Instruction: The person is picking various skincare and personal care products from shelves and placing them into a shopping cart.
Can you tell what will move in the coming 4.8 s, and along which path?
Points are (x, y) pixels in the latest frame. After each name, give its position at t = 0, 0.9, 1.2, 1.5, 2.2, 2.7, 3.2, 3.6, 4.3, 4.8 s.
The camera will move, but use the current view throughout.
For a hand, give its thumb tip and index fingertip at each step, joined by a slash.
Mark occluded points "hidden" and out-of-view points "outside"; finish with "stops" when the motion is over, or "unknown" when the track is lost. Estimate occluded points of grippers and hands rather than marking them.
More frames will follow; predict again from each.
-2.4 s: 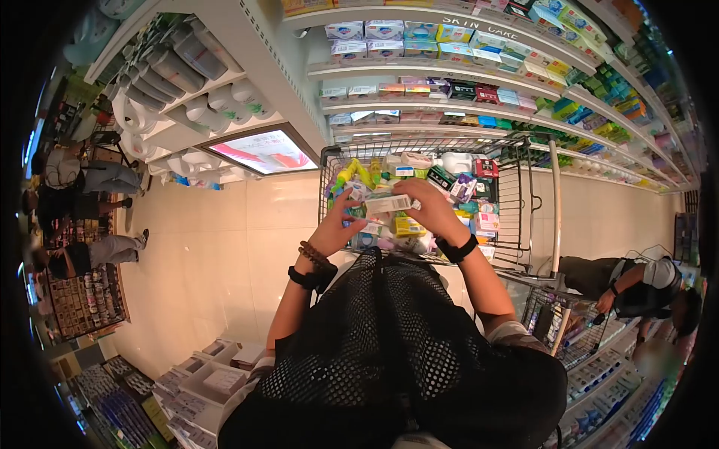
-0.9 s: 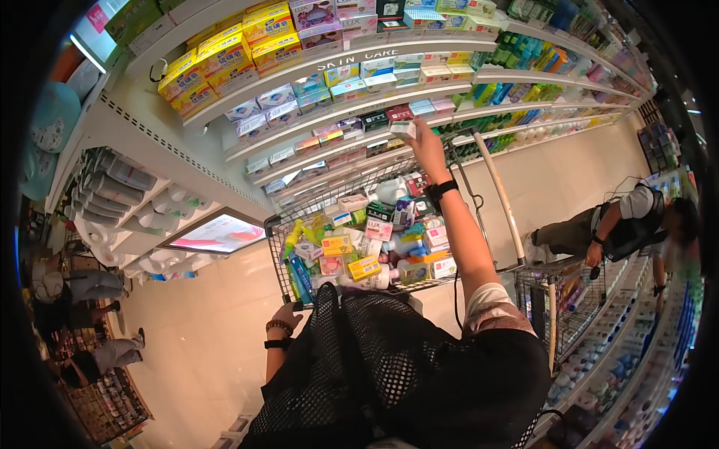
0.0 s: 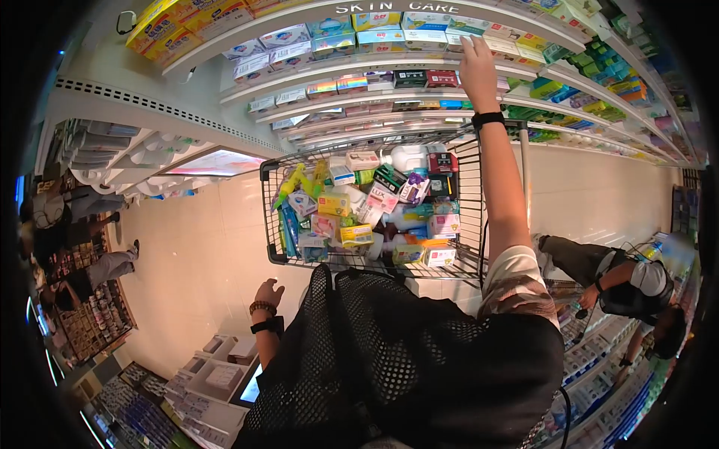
dark green Romano soap box: (390, 177) (327, 224) (300, 252) (302, 255) (409, 94) (410, 80) stops
white and purple LUX soap box: (415, 189) (415, 189) (415, 189) (415, 189) (415, 189) (415, 189) (415, 189) (410, 181) (299, 322) (362, 171)
left hand: (286, 283)/(277, 275) (333, 263)/(316, 220) (286, 277)/(276, 249) (263, 264)/(280, 252) (284, 254)/(279, 238) (292, 266)/(285, 252) (296, 261)/(290, 245) (299, 263)/(294, 244) (306, 320)/(283, 294) (285, 280)/(261, 246)
right hand: (470, 60)/(467, 46) (321, 231)/(333, 200) (317, 269)/(319, 255) (315, 275)/(317, 255) (420, 95)/(420, 79) (420, 77)/(415, 70) (409, 194)/(411, 174) (404, 195)/(419, 181) (316, 327)/(301, 297) (377, 155)/(378, 146)

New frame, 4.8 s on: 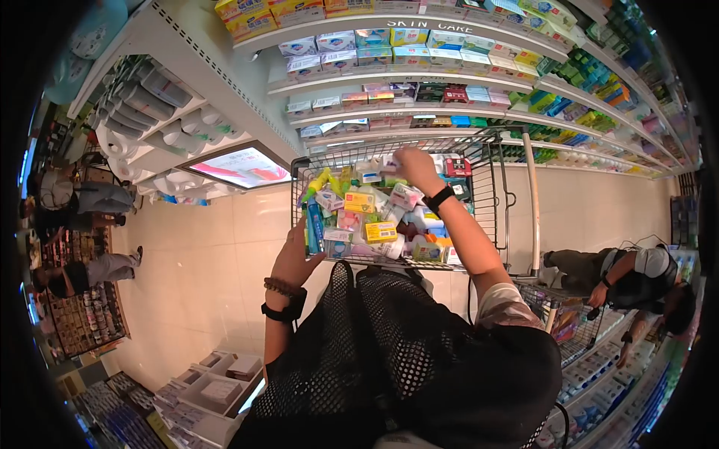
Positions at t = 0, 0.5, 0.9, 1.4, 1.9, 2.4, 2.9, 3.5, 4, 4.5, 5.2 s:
white and purple LUX soap box: (392, 164) (404, 91) stops
pink LUX soap box: (404, 196) (404, 196) (404, 196) (404, 196) (400, 197) (393, 195) (373, 265) (376, 248) (461, 39) outside hidden
left hand: (317, 257)/(296, 221) (319, 271)/(304, 254) (317, 271)/(304, 255) (320, 272)/(307, 258) (313, 274)/(302, 258) (343, 253)/(335, 216) (367, 277)/(360, 233) (358, 270)/(358, 225) (321, 241)/(297, 199) (302, 251)/(278, 218) (306, 256)/(288, 227)
right hand: (404, 151)/(406, 143) (408, 94)/(407, 92) (405, 94)/(405, 93) (402, 99)/(400, 90) (401, 208)/(405, 181) (387, 219)/(396, 186) (378, 280)/(374, 234) (388, 237)/(375, 220) (484, 33)/(485, 11) outside (437, 114)/(435, 110)

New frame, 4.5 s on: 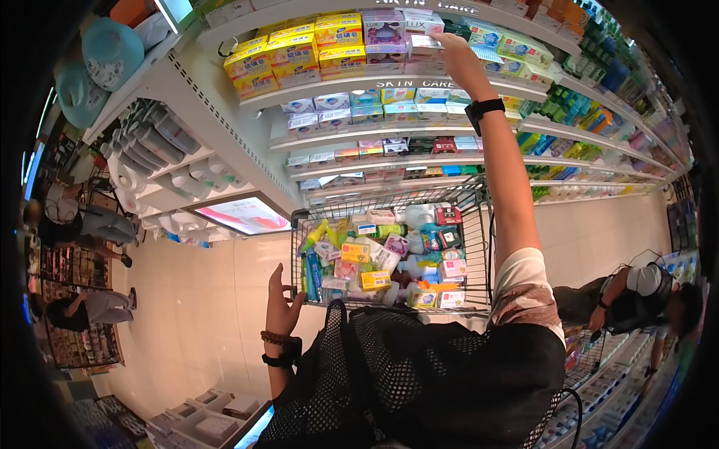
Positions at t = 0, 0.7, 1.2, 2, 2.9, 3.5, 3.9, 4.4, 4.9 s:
purple grape-print soap box: (395, 245) (395, 245) (388, 236) (336, 311) (379, 137) (373, 34) hidden hidden hidden
white and blue soap box: (365, 228) (365, 228) (365, 228) (365, 228) (365, 228) (365, 228) (365, 228) (364, 225) (343, 288)
left hand: (302, 293)/(280, 263) (305, 298)/(289, 272) (315, 293)/(306, 268) (337, 315)/(326, 279) (305, 291)/(291, 262) (296, 291)/(283, 272) (302, 294)/(291, 274) (304, 298)/(294, 278) (343, 297)/(334, 258)
right hand: (442, 47)/(432, 32) (423, 164)/(421, 161) (389, 241)/(395, 233) (360, 280)/(349, 278) (408, 100)/(407, 81) (398, 36)/(385, 21) (409, 127)/(406, 119) (364, 215)/(370, 212) (344, 277)/(333, 259)

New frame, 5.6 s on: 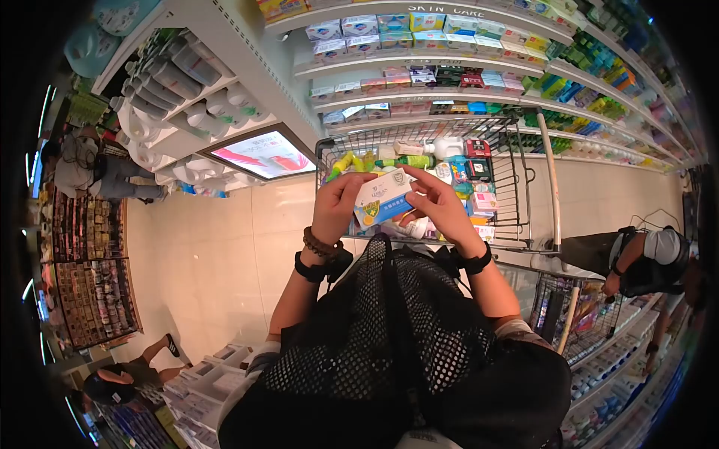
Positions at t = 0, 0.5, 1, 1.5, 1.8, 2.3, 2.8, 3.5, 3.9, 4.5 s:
white and blue soap box: (383, 198) (395, 223) (467, 83) (461, 27) stops
yellow sulfur soap box: (406, 206) (406, 206) (406, 206) (406, 206) (406, 206) (406, 204) (399, 205) (375, 197) (376, 209) outside
left hand: (357, 174)/(374, 173) (383, 198)/(388, 201) (361, 204)/(358, 186) (349, 210)/(336, 193) (348, 213)/(336, 197) (348, 223)/(340, 209) (374, 217)/(364, 186) (368, 221)/(354, 168) (362, 233)/(361, 187) (313, 235)/(285, 206)
right hand: (409, 192)/(402, 164) (396, 218)/(388, 197) (474, 74)/(478, 61) (465, 28)/(461, 16) (476, 48)/(477, 38) (414, 216)/(414, 196) (405, 207)/(414, 204) (410, 184)/(390, 170) (386, 199)/(374, 184) outside

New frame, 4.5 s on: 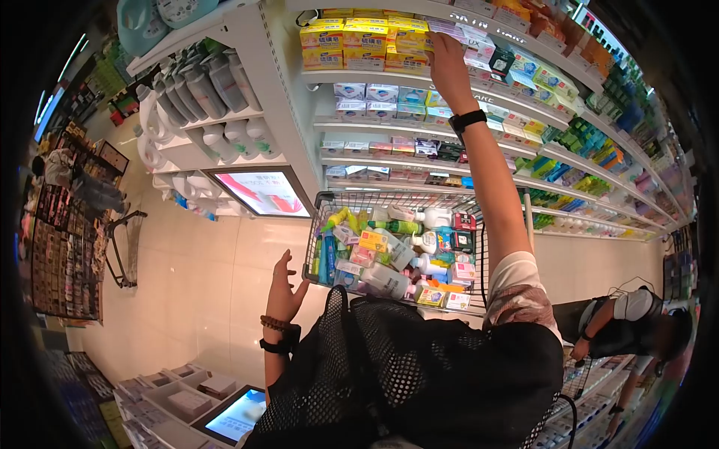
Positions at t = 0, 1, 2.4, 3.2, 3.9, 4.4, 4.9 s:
yellow soap box with shield logo: (373, 241) (373, 241) (370, 240) (370, 281) (398, 317) (440, 288) (543, 169)
left hand: (306, 283)/(286, 251) (296, 288)/(277, 261) (310, 290)/(297, 264) (363, 293)/(361, 256) (391, 327)/(392, 277) (410, 277)/(420, 273) (453, 277)/(454, 261)
right hand: (427, 49)/(430, 32) (419, 33)/(419, 20) (375, 243)/(379, 233) (400, 266)/(386, 257) (434, 286)/(395, 276) (443, 293)/(441, 270) (546, 170)/(550, 160)

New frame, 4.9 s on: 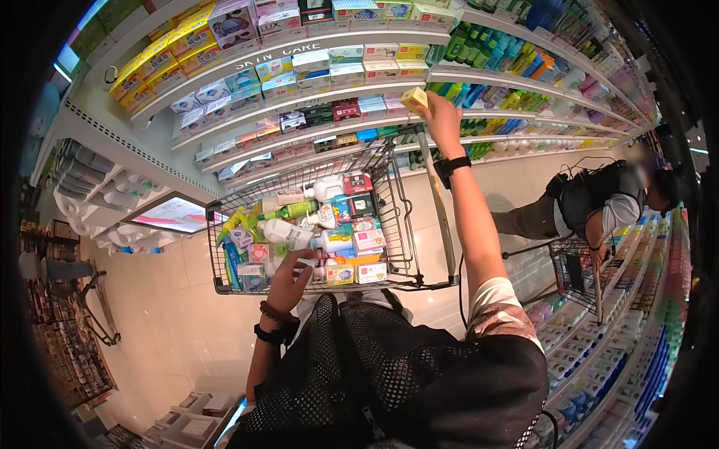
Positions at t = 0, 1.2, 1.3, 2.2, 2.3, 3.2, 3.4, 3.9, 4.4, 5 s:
yellow soap box with shield logo: (415, 100) (409, 57) stops
pink and white soap box: (368, 240) (368, 240) (368, 240) (330, 253) (298, 267) (287, 295) (287, 303) (277, 305) (359, 149) (397, 106)
left hand: (309, 271)/(308, 252) (290, 284)/(281, 266) (292, 288)/(282, 269) (291, 283)/(282, 259) (302, 281)/(282, 247) (297, 313)/(257, 264) (296, 305)/(258, 276) (293, 325)/(248, 266) (270, 270)/(248, 233) (272, 321)/(245, 298)
right hand: (423, 99)/(426, 85) (396, 74)/(394, 60) (360, 117)/(356, 106) (335, 264)/(336, 241) (313, 277)/(301, 246) (308, 308)/(295, 249) (314, 315)/(307, 242) (291, 308)/(275, 247) (388, 146)/(387, 130) (408, 102)/(405, 97)

